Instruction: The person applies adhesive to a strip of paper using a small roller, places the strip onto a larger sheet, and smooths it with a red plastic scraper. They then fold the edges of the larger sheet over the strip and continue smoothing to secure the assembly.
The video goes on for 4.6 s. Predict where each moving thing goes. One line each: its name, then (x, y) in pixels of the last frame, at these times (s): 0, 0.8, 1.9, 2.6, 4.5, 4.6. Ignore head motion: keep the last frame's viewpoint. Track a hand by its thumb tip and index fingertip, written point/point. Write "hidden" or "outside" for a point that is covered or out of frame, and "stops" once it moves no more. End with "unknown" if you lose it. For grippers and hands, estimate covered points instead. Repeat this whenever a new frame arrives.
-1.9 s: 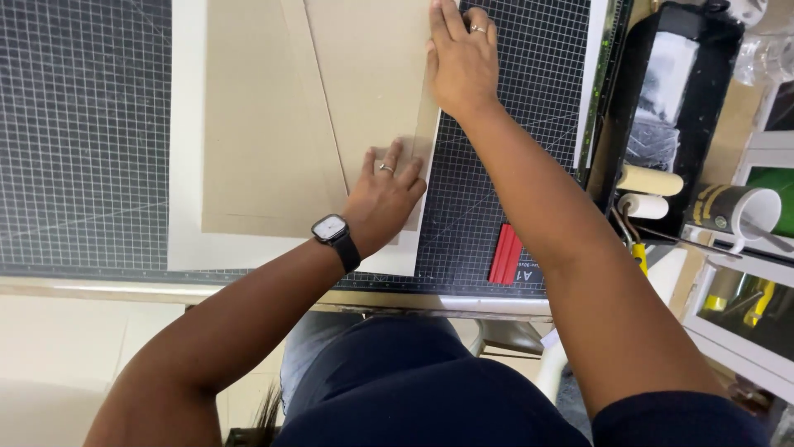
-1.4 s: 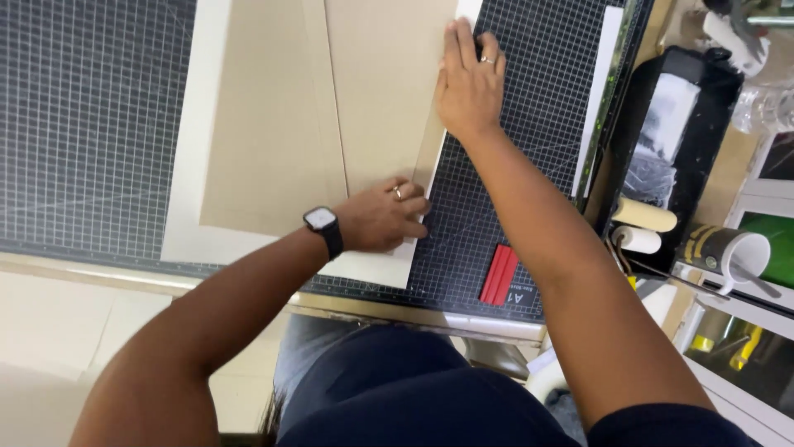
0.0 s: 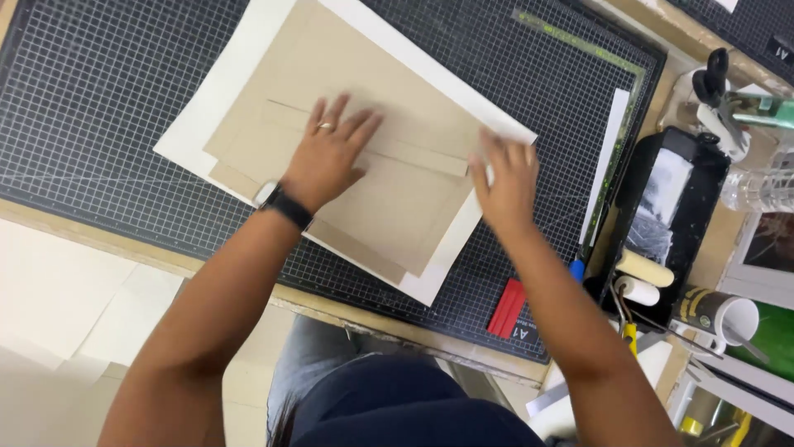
large white sheet with brown board attached: (347, 140) (314, 168) (313, 143) stops
narrow brown cardboard strip: (368, 142) (384, 108) (426, 136) (424, 139) (429, 151) (429, 153)
left hand: (360, 174)/(381, 116) (340, 177)/(326, 117) (393, 72)/(397, 58) (396, 76)/(403, 56) unknown
right hand: (473, 159)/(480, 132) (412, 246)/(420, 226) (417, 164)/(430, 132) (414, 165)/(425, 134) (441, 228)/(446, 193) (441, 228)/(446, 193)

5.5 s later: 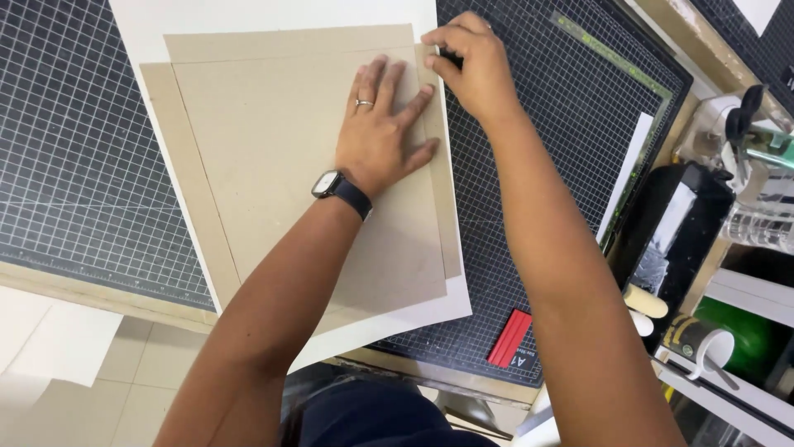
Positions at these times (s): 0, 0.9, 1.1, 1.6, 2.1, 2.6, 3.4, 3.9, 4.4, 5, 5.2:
narrow brown cardboard strip: (439, 159) (439, 158) (441, 158) (440, 160) (440, 168) (437, 184) (440, 187) (439, 184) (440, 163) stops
left hand: (437, 143)/(430, 87) (439, 143)/(430, 87) (439, 143)/(431, 87) (438, 145)/(430, 88) (435, 145)/(431, 101) (441, 220)/(452, 202) (443, 231)/(448, 210) stops
right hand: (429, 59)/(423, 40) (424, 63)/(422, 41) (424, 63)/(422, 42) (427, 64)/(422, 44) (454, 214)/(459, 197) (448, 268)/(457, 249) (447, 274)/(456, 248) (449, 278)/(460, 244) (454, 152)/(456, 132) (447, 141)/(445, 113) (445, 121)/(444, 86)

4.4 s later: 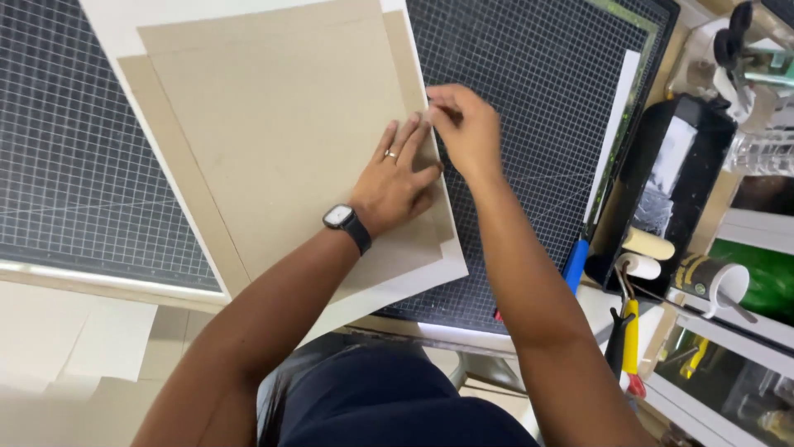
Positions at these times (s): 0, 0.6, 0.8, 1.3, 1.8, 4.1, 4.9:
large white sheet with brown board attached: (301, 143) (301, 143) (301, 143) (301, 143) (301, 143) (375, 124) (377, 138)
red plastic scraper: (499, 313) (499, 313) (499, 313) (499, 313) (499, 313) (549, 311) (496, 137)
left hand: (427, 193)/(434, 171) (425, 196)/(436, 170) (426, 195)/(436, 171) (424, 193)/(432, 178) (428, 209)/(438, 178) outside (456, 153)/(452, 107)
right hand: (430, 115)/(428, 95) (422, 106)/(416, 79) (417, 87)/(411, 52) (404, 49)/(392, 11) (399, 54)/(376, 25) (524, 290)/(552, 275) (488, 135)/(477, 123)

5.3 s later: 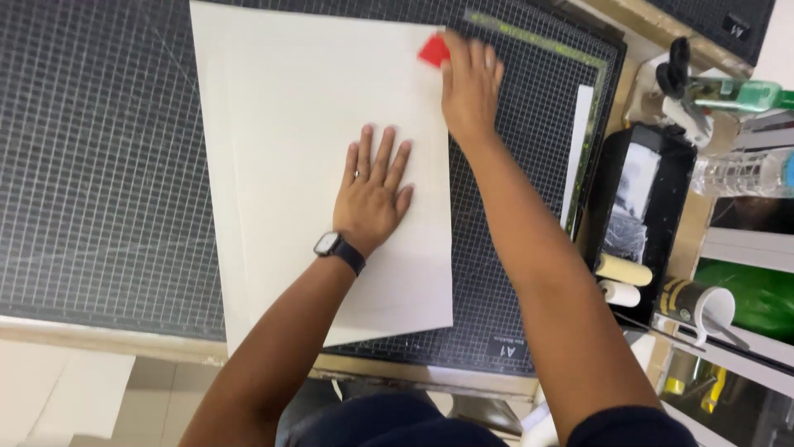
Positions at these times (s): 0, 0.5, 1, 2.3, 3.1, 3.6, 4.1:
red plastic scraper: (435, 51) (434, 66) (438, 251) (460, 247) (453, 77) (437, 189) (438, 56)
right hand: (451, 64)/(443, 34) (441, 78)/(438, 54) (451, 249)/(438, 244) (455, 252)/(480, 233) (446, 91)/(476, 65) (452, 194)/(437, 175) (453, 63)/(442, 46)

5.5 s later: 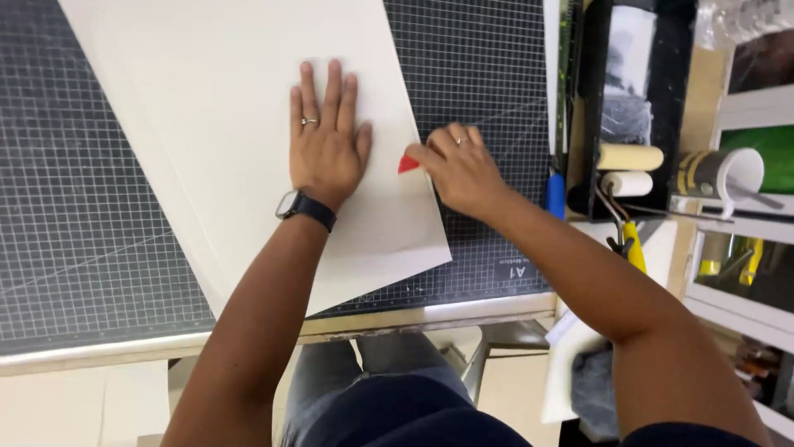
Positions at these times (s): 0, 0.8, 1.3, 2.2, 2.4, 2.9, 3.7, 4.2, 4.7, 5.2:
large white sheet with brown board attached: (267, 118) (267, 118) (266, 146) (261, 156) stops
red plastic scraper: (411, 161) (436, 219) (341, 164) (118, 67) (170, 173) (218, 257) (204, 263) (101, 31) (176, 97) (176, 125)
left hand: (370, 122)/(352, 72) (368, 122)/(354, 75) (328, 257)/(319, 215) (299, 333)/(275, 297) (305, 333)/(280, 294) (309, 351)/(284, 313) (299, 363)/(283, 323) (280, 372)/(263, 336) (327, 197)/(291, 153) (330, 186)/(300, 149)
right hand: (425, 157)/(414, 152) (465, 212)/(437, 211) (355, 178)/(336, 145) (156, 78)/(115, 49) (193, 185)/(169, 159) (237, 260)/(216, 246) (219, 270)/(205, 254) (138, 40)/(94, 11) (197, 103)/(169, 79) (206, 128)/(171, 109)

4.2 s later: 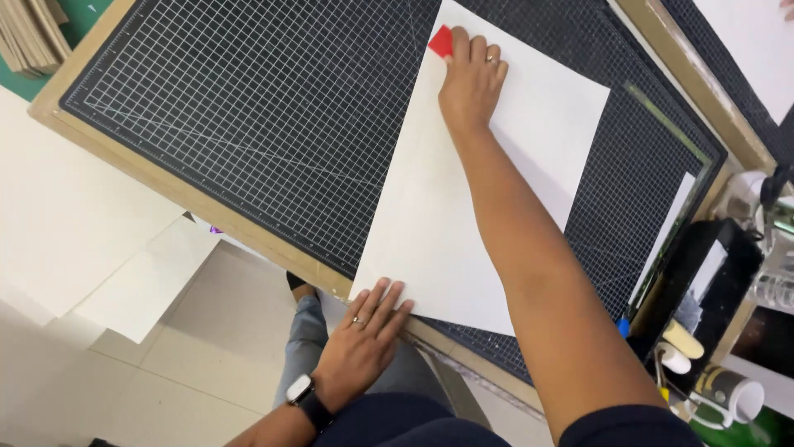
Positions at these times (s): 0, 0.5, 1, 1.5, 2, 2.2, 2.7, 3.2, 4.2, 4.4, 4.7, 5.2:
red plastic scraper: (443, 42) (454, 106) (435, 121) (450, 74) (416, 161) (404, 198) (392, 235) (405, 157) (433, 45) (430, 44) (427, 47) (432, 55)
left hand: (395, 338)/(413, 301) (509, 232)/(508, 188) (509, 225)/(497, 188) (509, 223)/(505, 179) (508, 225)/(495, 206) (503, 230)/(497, 206) (505, 219)/(500, 196) (510, 222)/(500, 199) (511, 155)/(496, 109) stops
right hand: (454, 60)/(456, 32) (463, 118)/(461, 95) (450, 134)/(444, 110) (471, 86)/(463, 63) (429, 170)/(421, 152) (415, 201)/(409, 192) (406, 231)/(389, 231) (426, 148)/(405, 147) (449, 29)/(435, 32) (441, 27)/(430, 30) (443, 21)/(425, 29) (445, 31)/(429, 35)

